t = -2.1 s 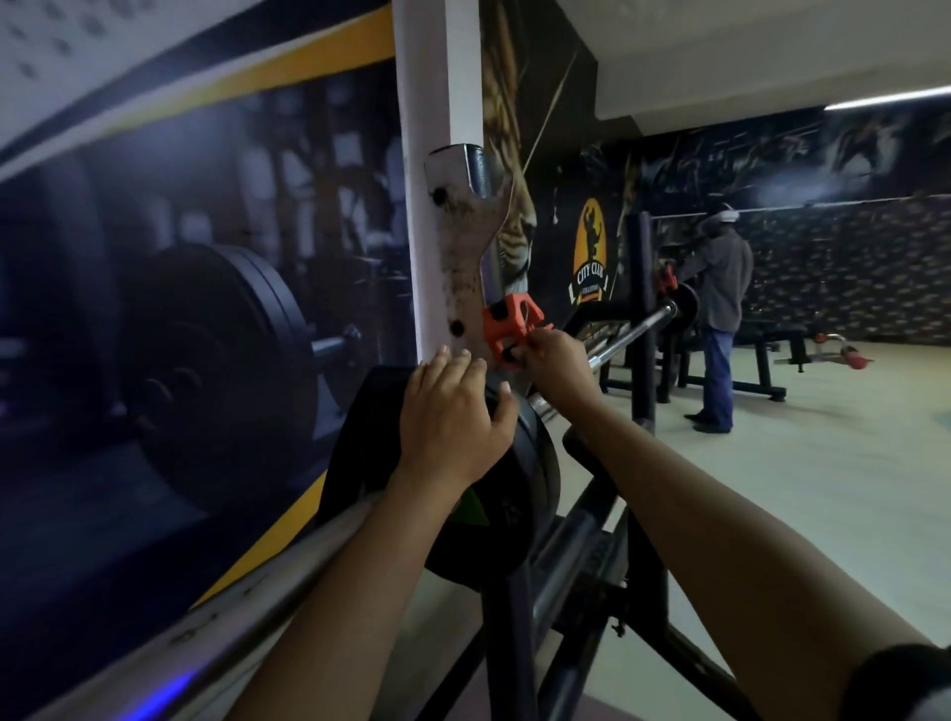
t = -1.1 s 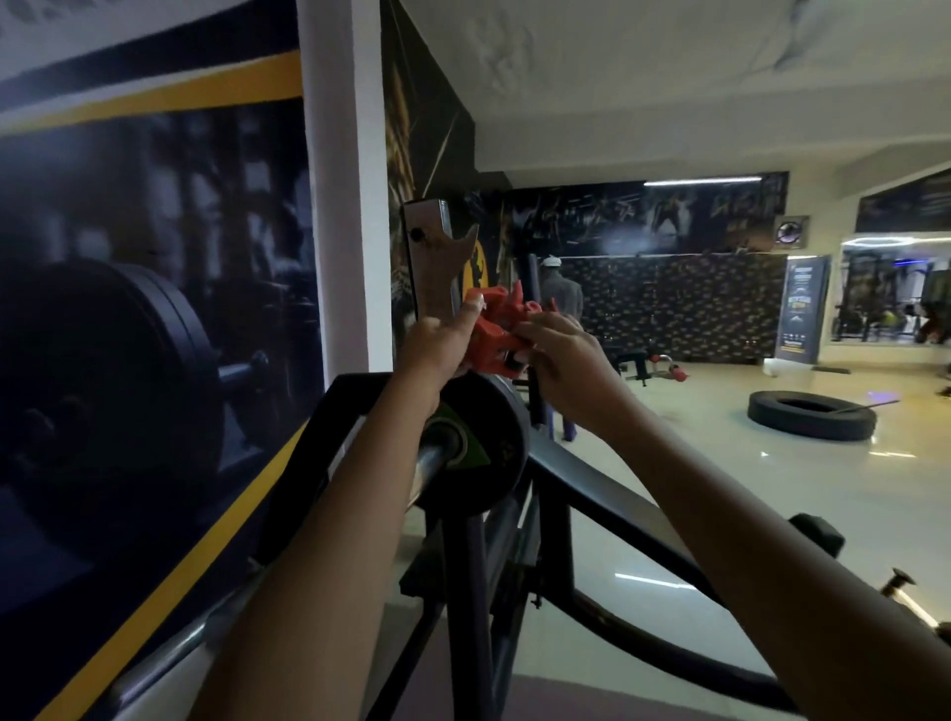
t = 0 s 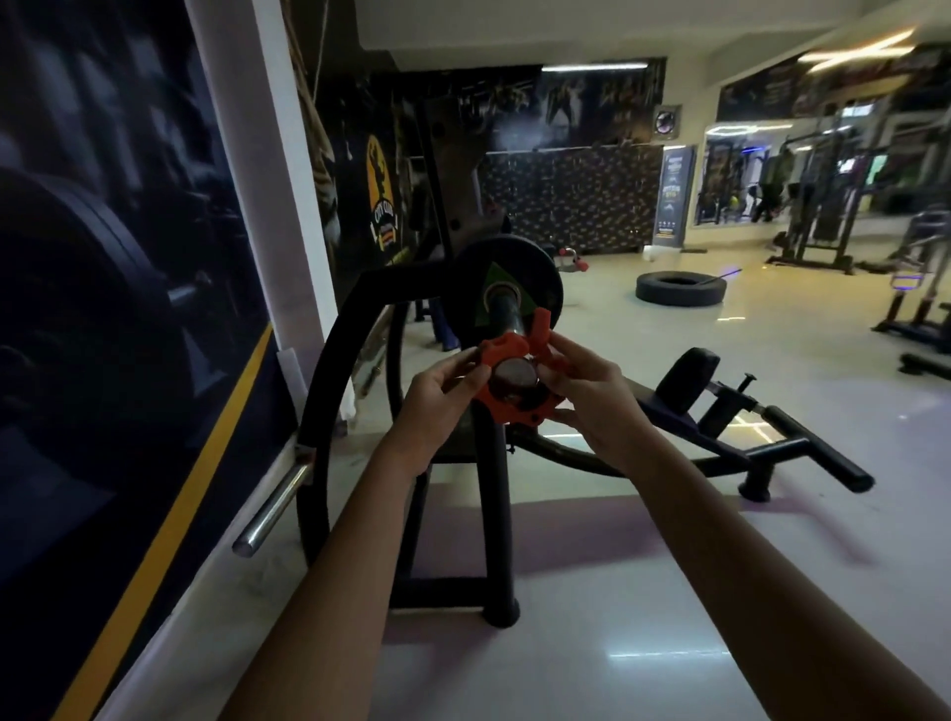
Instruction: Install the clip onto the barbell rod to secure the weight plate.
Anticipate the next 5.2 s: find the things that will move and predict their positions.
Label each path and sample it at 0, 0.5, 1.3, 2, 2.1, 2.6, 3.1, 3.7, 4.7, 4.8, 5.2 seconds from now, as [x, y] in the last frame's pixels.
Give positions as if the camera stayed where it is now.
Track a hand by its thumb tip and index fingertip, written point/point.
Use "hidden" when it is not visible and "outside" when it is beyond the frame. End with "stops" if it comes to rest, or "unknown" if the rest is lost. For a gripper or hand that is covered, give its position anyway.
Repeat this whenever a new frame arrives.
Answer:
red barbell collar clip: [517, 376] [510, 316] [513, 296] [510, 293] [510, 293] [509, 291] [514, 293] [514, 293] hidden hidden hidden
left hand: [494, 367]/[494, 351] [489, 323]/[482, 309] [488, 294]/[483, 282] [493, 287]/[479, 256] [494, 288]/[480, 255] [493, 288]/[478, 254] [497, 287]/[485, 249] [531, 269]/[517, 209] outside outside outside
right hand: [540, 372]/[532, 329] [531, 322]/[536, 311] [537, 291]/[531, 294] [511, 321]/[542, 296] [513, 316]/[541, 301] [518, 316]/[531, 322] [535, 315]/[551, 282] [577, 280]/[599, 232] outside outside outside

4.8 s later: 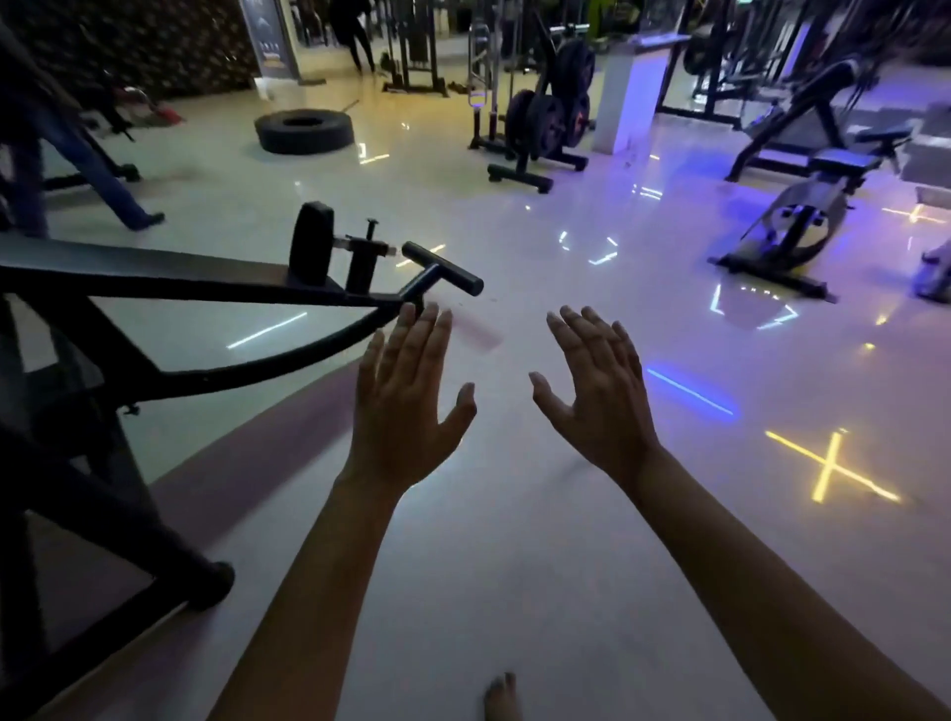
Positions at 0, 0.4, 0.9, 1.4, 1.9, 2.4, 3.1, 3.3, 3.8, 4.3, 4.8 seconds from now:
left hand: [469, 380]/[443, 315] [512, 313]/[496, 277] [539, 240]/[528, 222] [538, 189]/[529, 172] [523, 154]/[515, 143] [486, 131]/[475, 125] [413, 115]/[401, 107] [388, 108]/[375, 100] [320, 109]/[305, 104] [243, 112]/[227, 112] [152, 112]/[135, 111]
right hand: [538, 369]/[555, 315] [559, 316]/[571, 282] [569, 246]/[574, 223] [563, 195]/[566, 178] [543, 160]/[544, 148] [501, 133]/[498, 125] [424, 112]/[418, 105] [396, 105]/[390, 99] [326, 107]/[317, 103] [245, 110]/[233, 107] [149, 112]/[134, 108]

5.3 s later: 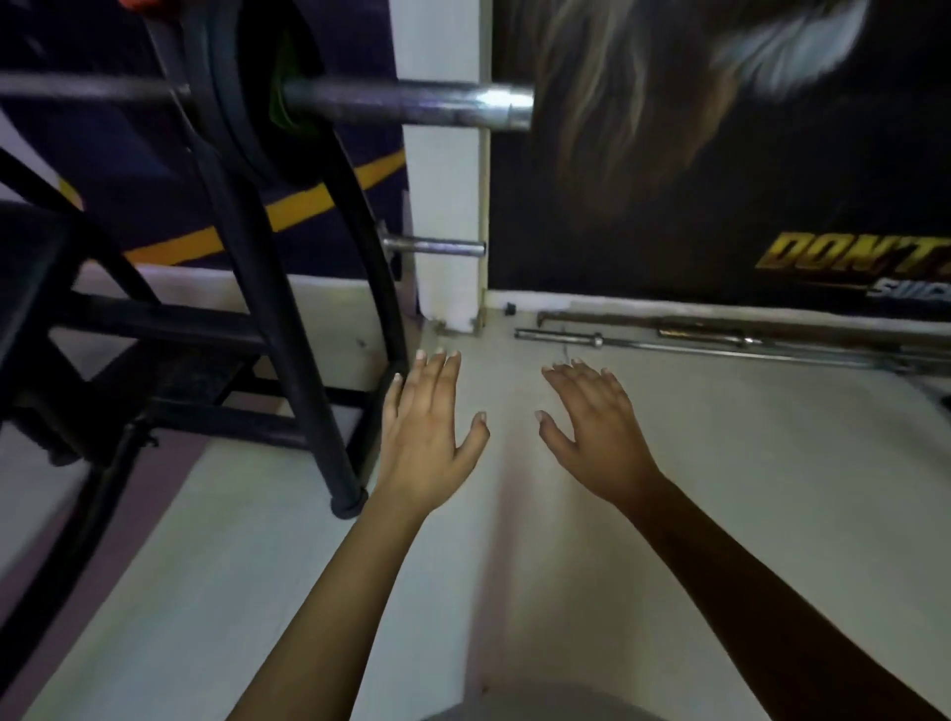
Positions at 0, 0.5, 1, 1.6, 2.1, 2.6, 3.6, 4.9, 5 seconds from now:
red barbell collar clip: [146, 4] [146, 4] [146, 4] outside outside outside [476, 135] [272, 124] [272, 124]
left hand: [479, 412]/[452, 355] [369, 154]/[318, 107] outside outside outside [419, 23]/[409, 1] [538, 100]/[519, 73] [321, 116]/[293, 55] [324, 140]/[298, 21]
right hand: [542, 413]/[548, 370] [410, 174]/[403, 134] [272, 9]/outside outside outside outside/[416, 3] [539, 97]/[518, 86] [327, 88]/[294, 38] [326, 88]/[298, 32]

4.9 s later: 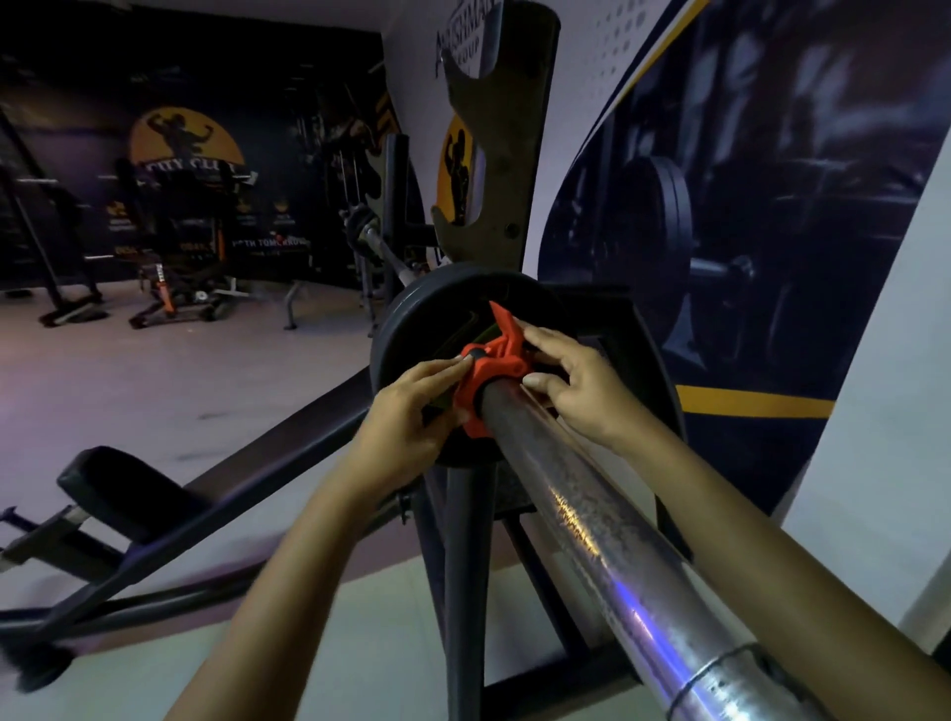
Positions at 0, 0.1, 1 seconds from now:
left hand: [468, 414]/[470, 343] [462, 439]/[478, 315] [463, 430]/[465, 355]
right hand: [525, 377]/[512, 319] [525, 377]/[513, 315] [524, 378]/[522, 354]

